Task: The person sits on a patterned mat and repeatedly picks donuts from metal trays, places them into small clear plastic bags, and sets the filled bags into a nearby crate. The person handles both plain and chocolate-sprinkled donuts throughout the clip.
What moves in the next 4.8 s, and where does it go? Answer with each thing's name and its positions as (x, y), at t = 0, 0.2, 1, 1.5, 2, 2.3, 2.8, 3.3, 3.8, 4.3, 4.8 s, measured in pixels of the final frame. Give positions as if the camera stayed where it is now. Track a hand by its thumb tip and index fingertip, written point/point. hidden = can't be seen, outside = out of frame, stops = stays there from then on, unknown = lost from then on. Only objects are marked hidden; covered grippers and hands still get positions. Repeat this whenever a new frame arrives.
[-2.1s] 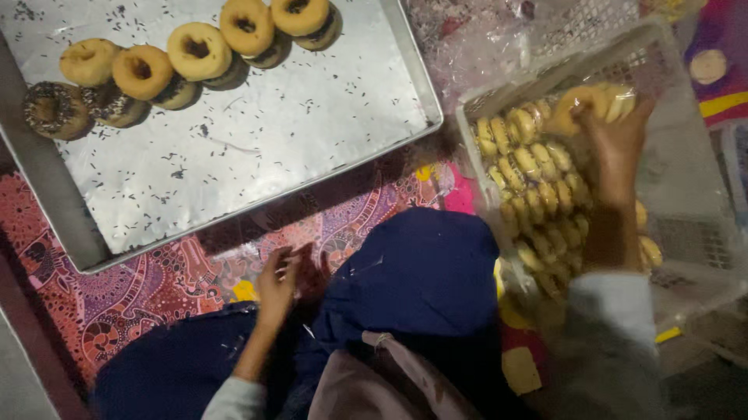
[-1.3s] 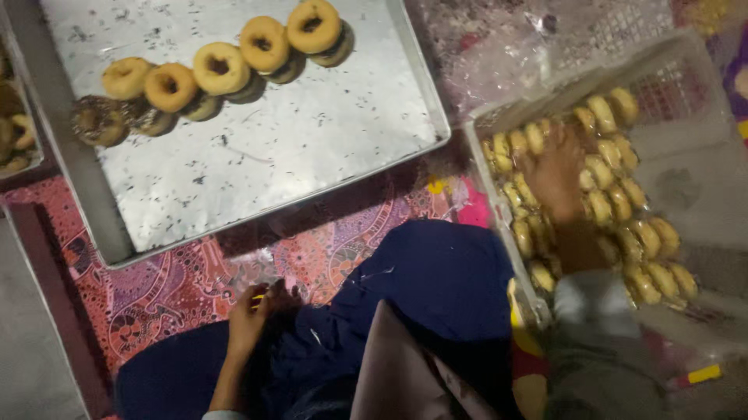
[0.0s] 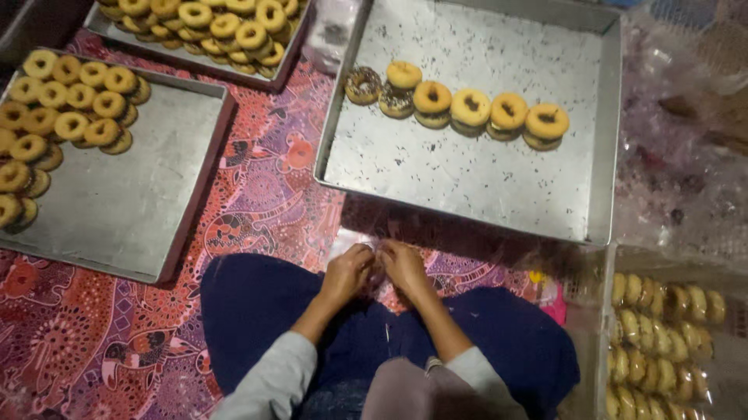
chocolate-sprinkled donut: (363, 85) (363, 85) (363, 85) (368, 94) (305, 186) (291, 201) (293, 215) (272, 258) (217, 336) (188, 324) (241, 320)
clear bag with yellow logo: (367, 259) (351, 260) (297, 168) (249, 147) (243, 165) (223, 194) (237, 222) (215, 279) (173, 342) (143, 327) (220, 318)
left hand: (369, 264)/(372, 257) (352, 249)/(337, 223) (305, 186)/(316, 164) (265, 153)/(269, 149) (258, 171)/(275, 152) (259, 180)/(279, 160) (268, 196)/(294, 171) (299, 270)/(293, 257) (230, 297)/(238, 293) (207, 294)/(210, 284) (250, 294)/(258, 289)
right hand: (378, 253)/(384, 242) (372, 254)/(370, 242) (332, 205)/(326, 181) (359, 115)/(376, 77) (312, 209)/(321, 173) (292, 226)/(298, 189) (301, 229)/(311, 195) (308, 262)/(305, 229) (242, 309)/(248, 304) (304, 266)/(302, 257) (286, 273)/(272, 282)

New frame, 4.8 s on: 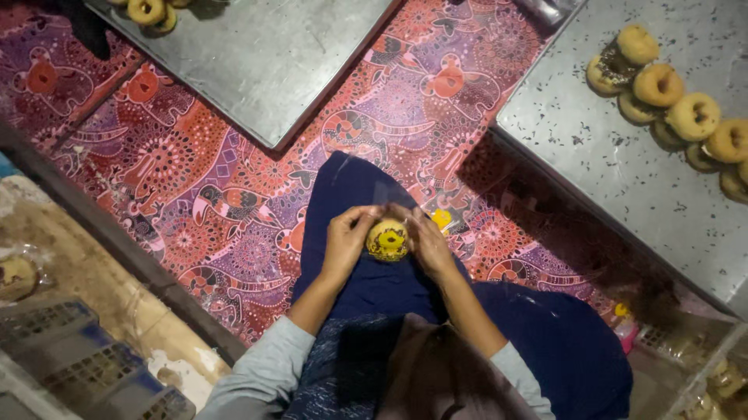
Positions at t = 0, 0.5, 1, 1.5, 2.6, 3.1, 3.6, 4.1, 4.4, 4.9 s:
chocolate-sprinkled donut: (388, 240) (419, 209) (502, 240) (510, 254) stops
clear bag with yellow logo: (389, 234) (419, 211) (502, 240) (510, 254) stops
golden donut with sprinkled side: (637, 44) (637, 44) (637, 44) (637, 44) (646, 41) (652, 87) (475, 166) (448, 206) (388, 263) (388, 249)
clear bag with yellow logo: (441, 218) (441, 218) (454, 216) (477, 215) (440, 135) (410, 131) (462, 148) (439, 195) (390, 248) (388, 245)
left hand: (372, 210)/(378, 208) (398, 212)/(391, 216) (459, 198)/(465, 192) (481, 209)/(482, 190) (437, 136)/(432, 107) (383, 113)/(408, 106) (436, 137)/(472, 130) (445, 233)/(453, 215) (375, 218)/(382, 217) (377, 221)/(380, 214)
right hand: (417, 207)/(390, 207) (430, 215)/(438, 216) (518, 214)/(539, 204) (476, 203)/(477, 196) (622, 76)/(646, 37) (626, 91)/(658, 68) (460, 186)/(490, 150) (451, 219)/(458, 187) (417, 235)/(406, 223) (396, 211)/(392, 191)

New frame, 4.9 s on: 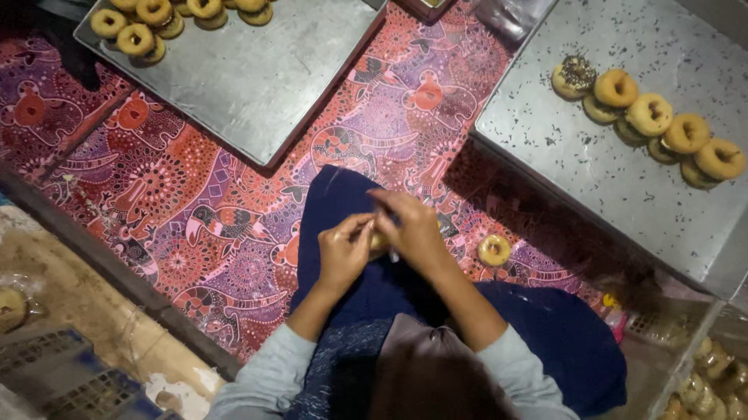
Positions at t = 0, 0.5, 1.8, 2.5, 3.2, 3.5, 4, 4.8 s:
golden donut with sprinkled side: (379, 240) (378, 246) (506, 236) (526, 240) (526, 240) (526, 240) (526, 240) hidden
clear bag with yellow logo: (379, 239) (380, 238) (508, 236) (526, 239) (526, 239) (526, 239) (526, 239) hidden
clear bag with yellow logo: (434, 230) (434, 230) (447, 231) (459, 233) (468, 205) (489, 173) (430, 145) (421, 131)
chocolate-sprinkled donut: (574, 77) (574, 77) (574, 77) (574, 77) (574, 77) (574, 77) (576, 80) (463, 153)
left hand: (368, 223)/(371, 216) (347, 210)/(351, 199) (443, 221)/(450, 216) (449, 209)/(450, 210) (449, 196)/(451, 191) (483, 212)/(488, 205) (417, 120)/(420, 118) (398, 108)/(418, 101)
right hand: (386, 212)/(381, 192) (390, 234)/(375, 227) (495, 230)/(513, 223) (467, 224)/(466, 220) (481, 208)/(487, 194) (484, 210)/(494, 183) (537, 102)/(581, 80) (459, 174)/(480, 137)

